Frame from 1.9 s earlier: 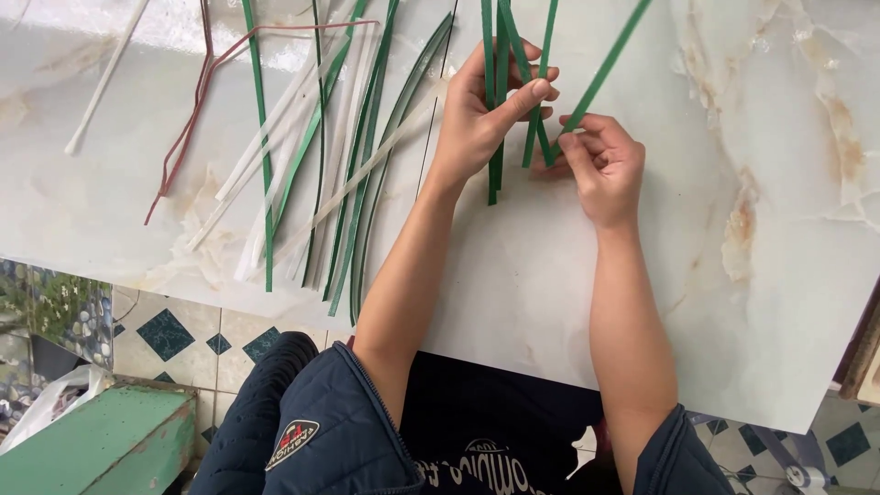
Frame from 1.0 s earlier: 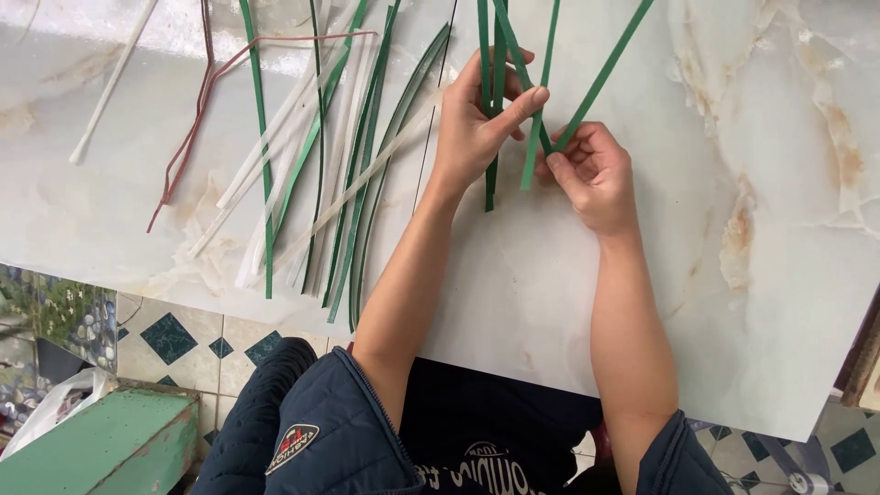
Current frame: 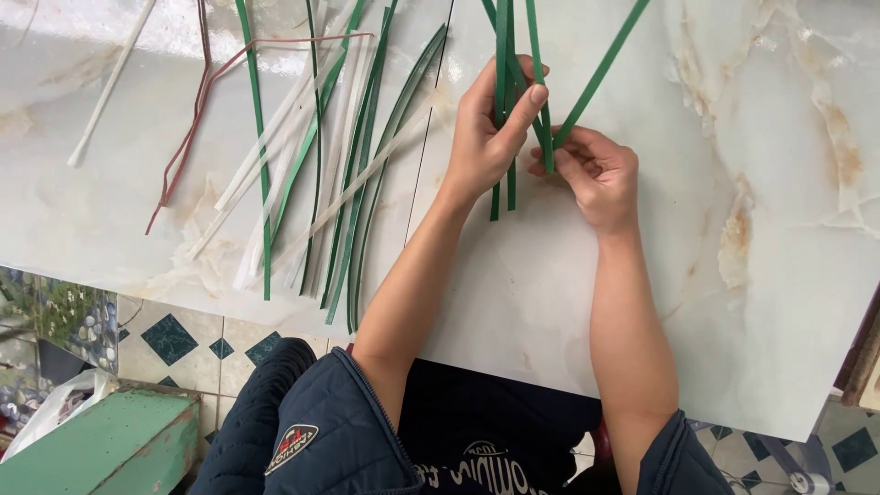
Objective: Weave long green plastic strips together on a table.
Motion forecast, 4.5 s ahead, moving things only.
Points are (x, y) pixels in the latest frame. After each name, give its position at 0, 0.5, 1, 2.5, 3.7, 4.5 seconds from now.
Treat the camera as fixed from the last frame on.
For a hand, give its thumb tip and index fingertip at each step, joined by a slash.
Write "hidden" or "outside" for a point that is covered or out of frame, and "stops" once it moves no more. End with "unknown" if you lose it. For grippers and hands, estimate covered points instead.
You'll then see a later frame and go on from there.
long green plastic strip: (601, 71) (583, 71) (578, 68) (628, 54) (680, 51) (802, 53)
narrow green plastic strip: (538, 69) (550, 66) (544, 65) (537, 51) (619, 40) (739, 37)
long green plastic strip: (518, 71) (529, 71) (527, 65) (465, 45) (543, 40) (670, 24)
long green plastic strip: (500, 85) (512, 89) (505, 86) (485, 68) (521, 63) (537, 32)
long green plastic strip: (510, 83) (520, 83) (515, 79) (494, 62) (531, 63) (530, 21)
left hand: (541, 89)/(540, 85) (546, 93)/(542, 88) (545, 92)/(537, 91) (549, 101)/(526, 103) (582, 110)/(570, 105) (542, 109)/(565, 128)
right hand: (555, 151)/(547, 136) (559, 149)/(540, 136) (546, 156)/(548, 134) (565, 149)/(570, 126) (559, 144)/(562, 140) (627, 120)/(628, 123)

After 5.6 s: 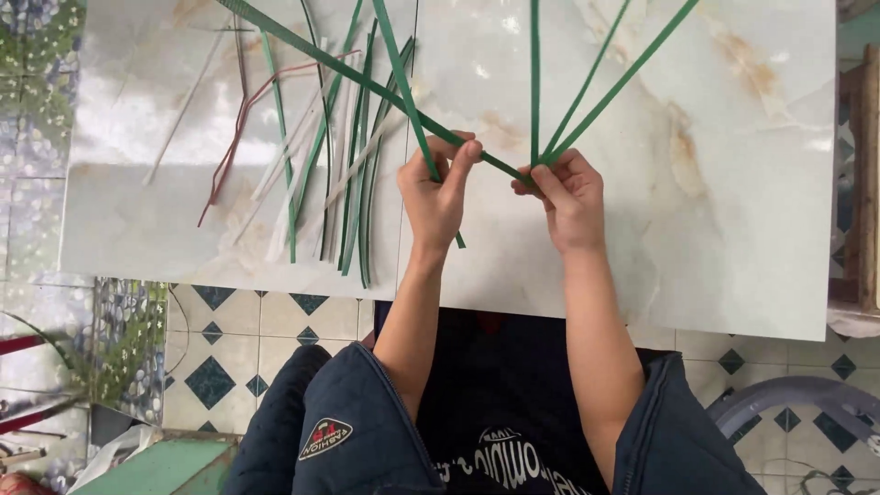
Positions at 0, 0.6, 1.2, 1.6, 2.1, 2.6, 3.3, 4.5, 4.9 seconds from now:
long green plastic strip: (623, 80) (607, 76) (617, 79) (658, 83) (676, 90) (643, 92) (643, 95) (654, 120) (621, 94)
narrow green plastic strip: (588, 77) (566, 78) (567, 78) (599, 78) (616, 85) (591, 91) (586, 95) (636, 89) (575, 93)
long green plastic strip: (535, 80) (504, 83) (484, 88) (515, 86) (523, 90) (508, 96) (502, 104) (487, 106) (491, 100)
long green plastic strip: (378, 89) (363, 89) (433, 93) (480, 89) (484, 93) (470, 99) (465, 109) (441, 113) (448, 106)
long green plastic strip: (404, 89) (376, 83) (416, 74) (450, 226) (318, 126) (264, 116) (269, 124) (390, 124) (377, 122)
left hand: (475, 142)/(473, 139) (456, 130)/(450, 128) (473, 132)/(467, 124) (414, 158)/(445, 167) (406, 144)/(417, 133) (371, 138)/(382, 120) (365, 141)/(377, 127) (421, 143)/(424, 139) (503, 181)/(503, 174)
right hand: (535, 168)/(540, 165) (519, 187)/(521, 183) (515, 200)/(517, 199) (517, 192)/(520, 191) (517, 196)/(521, 192) (514, 199)/(518, 197) (508, 198)/(513, 196) (514, 205)/(519, 198) (502, 205)/(506, 202)

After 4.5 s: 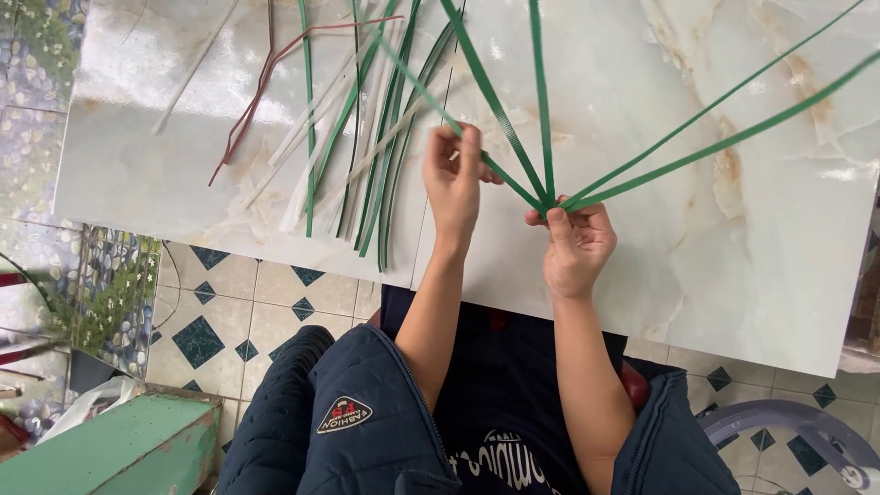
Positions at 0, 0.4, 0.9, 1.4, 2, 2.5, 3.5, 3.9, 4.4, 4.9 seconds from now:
long green plastic strip: (726, 142) (698, 110) (666, 104) (717, 116) (719, 112) (719, 114) (726, 186) (716, 177) (731, 174) (722, 178)
narrow green plastic strip: (712, 106) (646, 102) (635, 97) (683, 123) (682, 106) (648, 107) (717, 168) (708, 155) (723, 143) (714, 151)
long green plastic strip: (543, 102) (552, 97) (562, 95) (584, 91) (550, 104) (523, 106) (668, 91) (627, 92) (618, 95) (614, 110)
long green plastic strip: (492, 102) (504, 97) (513, 96) (523, 95) (519, 105) (487, 107) (630, 91) (593, 95) (587, 97) (588, 110)
long green plastic strip: (437, 107) (424, 104) (426, 100) (429, 102) (455, 107) (444, 112) (599, 94) (565, 97) (558, 99) (563, 111)
left hand: (470, 133)/(473, 129) (553, 186)/(554, 178) (558, 190)/(558, 181) (563, 200)/(566, 191) (572, 226)/(581, 203) (578, 208)/(582, 200) (427, 162)/(416, 141) (561, 394)/(600, 428) outside outside
right hand: (555, 210)/(562, 204) (543, 209)/(547, 206) (537, 211)/(546, 203) (543, 214)/(546, 206) (541, 222)/(542, 220) (540, 218)/(537, 217) (600, 196)/(601, 189) (590, 194)/(588, 193) stops

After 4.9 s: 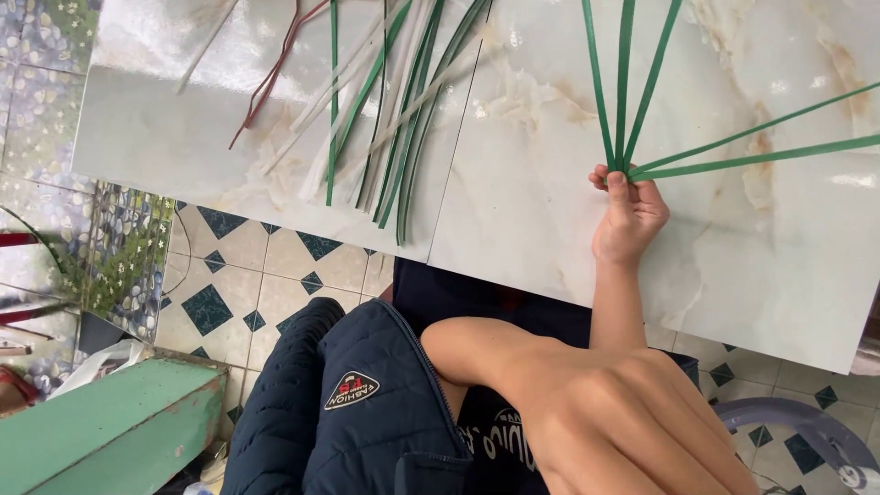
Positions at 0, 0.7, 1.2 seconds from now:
left hand: (688, 465)/(633, 476) (692, 483)/(673, 475) (672, 478)/(671, 493)

